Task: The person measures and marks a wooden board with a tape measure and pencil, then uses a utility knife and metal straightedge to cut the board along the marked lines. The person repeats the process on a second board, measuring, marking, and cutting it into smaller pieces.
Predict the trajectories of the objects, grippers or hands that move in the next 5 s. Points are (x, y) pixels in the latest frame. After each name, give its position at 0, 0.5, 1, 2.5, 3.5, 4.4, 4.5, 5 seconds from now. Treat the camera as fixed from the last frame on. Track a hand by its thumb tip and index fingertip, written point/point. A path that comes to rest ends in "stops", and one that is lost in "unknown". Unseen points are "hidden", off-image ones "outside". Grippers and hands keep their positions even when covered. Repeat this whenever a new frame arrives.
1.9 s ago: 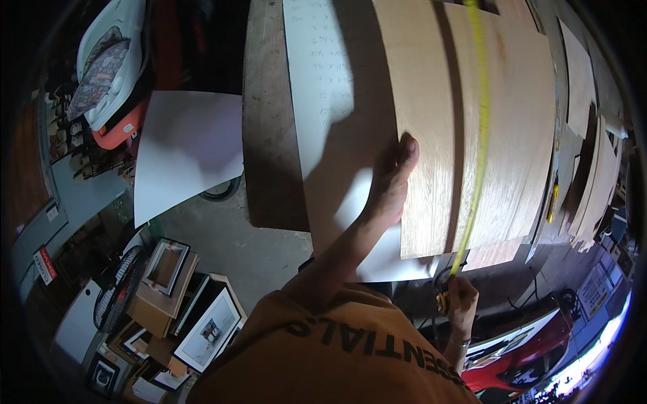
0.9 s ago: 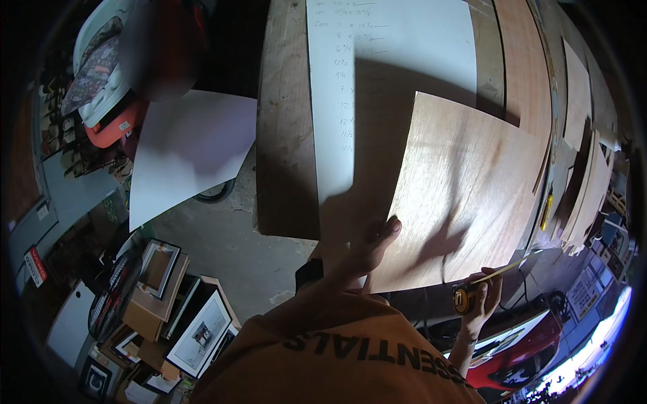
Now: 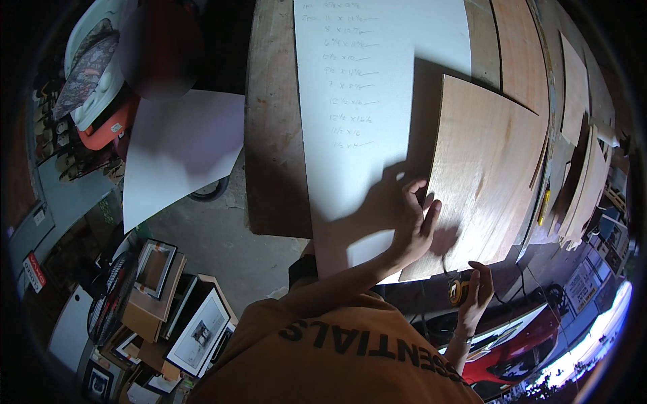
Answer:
yellow and black tape measure: (458, 292) (454, 279) (441, 272) (261, 114) (284, 114) (292, 109) stops
pencil: hidden hidden hidden (549, 142) (481, 132) stops
left hand: (437, 205)/(419, 181) (442, 215)/(428, 177) (439, 225)/(433, 189) (299, 99)/(242, 100) (315, 103)/(259, 103) (325, 104)/(264, 99) stops
right hand: (478, 271)/(470, 266) (476, 256)/(461, 250) (459, 251)/(448, 248) (541, 134)/(540, 129) (460, 118)/(460, 113) (457, 119)/(450, 121) stops

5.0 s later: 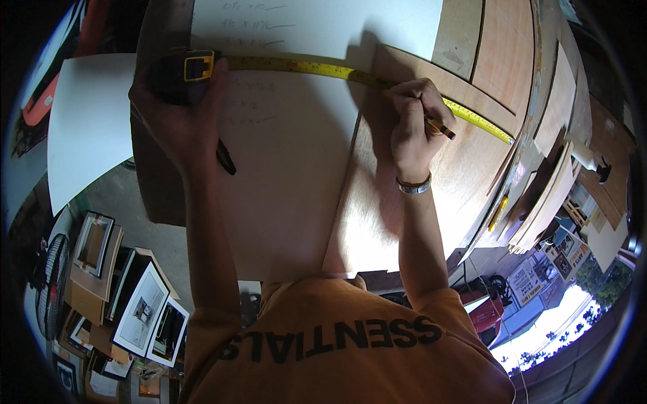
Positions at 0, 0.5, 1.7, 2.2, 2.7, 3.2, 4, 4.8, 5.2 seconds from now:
yellow and black tape measure: (186, 76) (163, 138) (191, 216) (193, 214) (205, 213) (205, 214) (156, 216) (81, 209) (130, 148)
pencil: (432, 121) (428, 244) (377, 249) (376, 248) (377, 249) (385, 247) (585, 43) (512, 178) (468, 223)
left hand: (226, 65)/(161, 64) (191, 132)/(149, 128) (216, 202)/(172, 207) (220, 203)/(172, 206) (229, 203)/(181, 204) (230, 206)/(181, 206) (175, 201)/(145, 211) (82, 191)/(81, 199) (153, 138)/(121, 140)
right hand: (403, 99)/(394, 100) (405, 220)/(408, 211) (352, 228)/(346, 227) (352, 226)/(345, 224) (354, 228)/(352, 228) (359, 228)/(356, 224) (575, 26)/(558, 14) (538, 62)/(528, 55) (469, 205)/(462, 209)

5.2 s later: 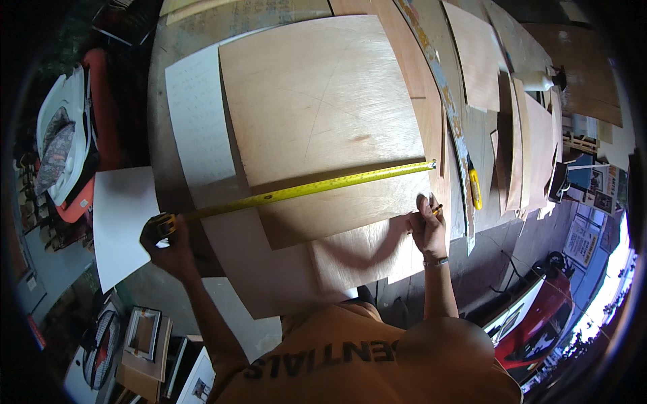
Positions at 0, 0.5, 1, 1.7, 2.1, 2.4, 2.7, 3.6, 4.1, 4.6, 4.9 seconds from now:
notched plywood board: (364, 250) (364, 250) (364, 250) (364, 250) (364, 250) (364, 250) (364, 250) (364, 250) (364, 250) (364, 250) (360, 191)
rectangular plywood board: (323, 121) (337, 137) (332, 141) (328, 144) (328, 161) (317, 163) (312, 164) (270, 76) outside outside outside
yellow and black tape measure: (162, 227) (182, 238) (185, 240) (130, 229) (156, 187) (153, 194) (164, 190) (121, 263) (139, 269) (285, 238) (469, 178)
pencil: (435, 210) (441, 211) (440, 208) (481, 129) (441, 101) (439, 103) (445, 103) (471, 70) outside hidden hidden
left hand: (176, 220)/(155, 223) (201, 226)/(171, 236) (201, 228)/(173, 239) (149, 220)/(121, 219) (171, 182)/(146, 178) (173, 184)/(148, 180) (182, 183)/(152, 182) (141, 255)/(107, 257) (156, 263)/(127, 265) (307, 254)/(269, 226) (353, 301)/(341, 275)
right hand: (427, 194)/(424, 201) (430, 198)/(429, 208) (430, 198)/(428, 206) (464, 126)/(455, 119) (421, 106)/(417, 105) (423, 108)/(419, 108) (432, 105)/(428, 102) (451, 58)/(441, 54) outside (292, 255)/(297, 219) (470, 171)/(466, 171)

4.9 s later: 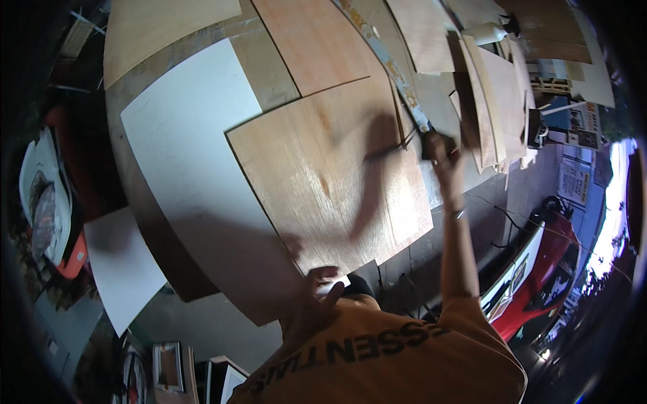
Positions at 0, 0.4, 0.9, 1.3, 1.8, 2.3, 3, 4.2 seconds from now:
notched plywood board: (329, 182) (306, 185) (257, 195) (199, 248) (303, 175) (296, 165) (300, 169) (300, 169)
yellow and black tape measure: (435, 144) (442, 106) (457, 114) stops
yellow utility knife: (443, 153) (443, 153) (436, 137) (413, 134) (448, 177) (415, 234) (402, 245) (399, 243)
rusty metal straightedge: (396, 76) (396, 76) (396, 76) (398, 94) (405, 106) (365, 116) (352, 119) (349, 129)
left hand: (344, 289)/(328, 266) (350, 273)/(352, 266) (254, 316)/(241, 298) (38, 269)/(34, 240) (286, 84)/(270, 88) (279, 74)/(260, 63) (365, 169)/(355, 105) (362, 169)/(354, 105)
right hand: (434, 138)/(431, 138) (448, 98)/(458, 100) (430, 147)/(439, 132) (402, 142)/(416, 129) (438, 186)/(448, 170) (406, 240)/(418, 210) (392, 244)/(402, 221) (388, 247)/(398, 218)

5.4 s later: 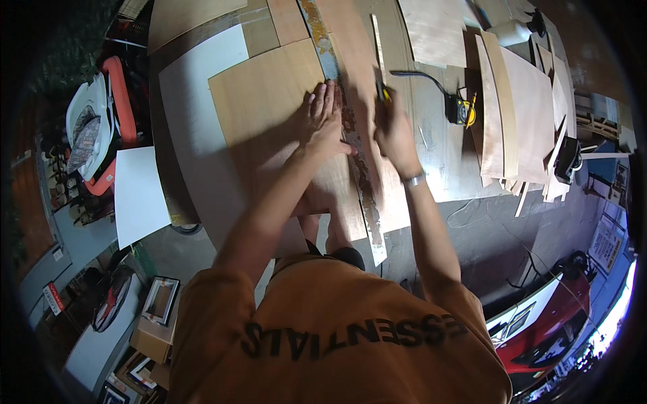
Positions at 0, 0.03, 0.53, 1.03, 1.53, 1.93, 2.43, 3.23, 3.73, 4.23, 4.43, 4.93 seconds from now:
yellow utility knife: (383, 93) (376, 81) (339, 38) (351, 90) (381, 203) (353, 46) (339, 44) (383, 206) (346, 34) (348, 67) (361, 126) (402, 213)
right hand: (379, 113)/(388, 95) (368, 93)/(377, 77) (333, 46)/(342, 45) (353, 98)/(355, 90) (382, 215)/(384, 198) (352, 53)/(354, 42) (342, 52)/(342, 52) (385, 215)/(385, 196) (346, 38)/(349, 35) (346, 75)/(348, 68) (364, 138)/(364, 124) (398, 222)/(408, 209)

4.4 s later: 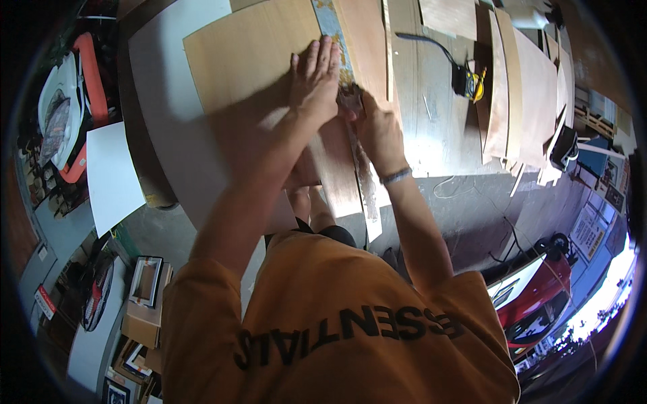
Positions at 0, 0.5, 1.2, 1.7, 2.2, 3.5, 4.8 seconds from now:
yellow utility knife: (359, 94) (399, 190) (395, 56) outside outside (380, 181) outside
rusty metal straightedge: (347, 76) (347, 76) (380, 71) (386, 89) stops
left hand: (349, 112)/(333, 43) (348, 111)/(322, 39) (331, 72)/(320, 43) (332, 72)/(323, 44) (333, 73)/(323, 44) (323, 58)/(312, 30) (330, 68)/(318, 38)
right hand: (362, 107)/(362, 92) (395, 200)/(405, 186) (386, 71)/(394, 58) (344, 1)/(353, 1) (340, 3)/(350, 3) (381, 190)/(385, 191) (346, 6)/(350, 14)

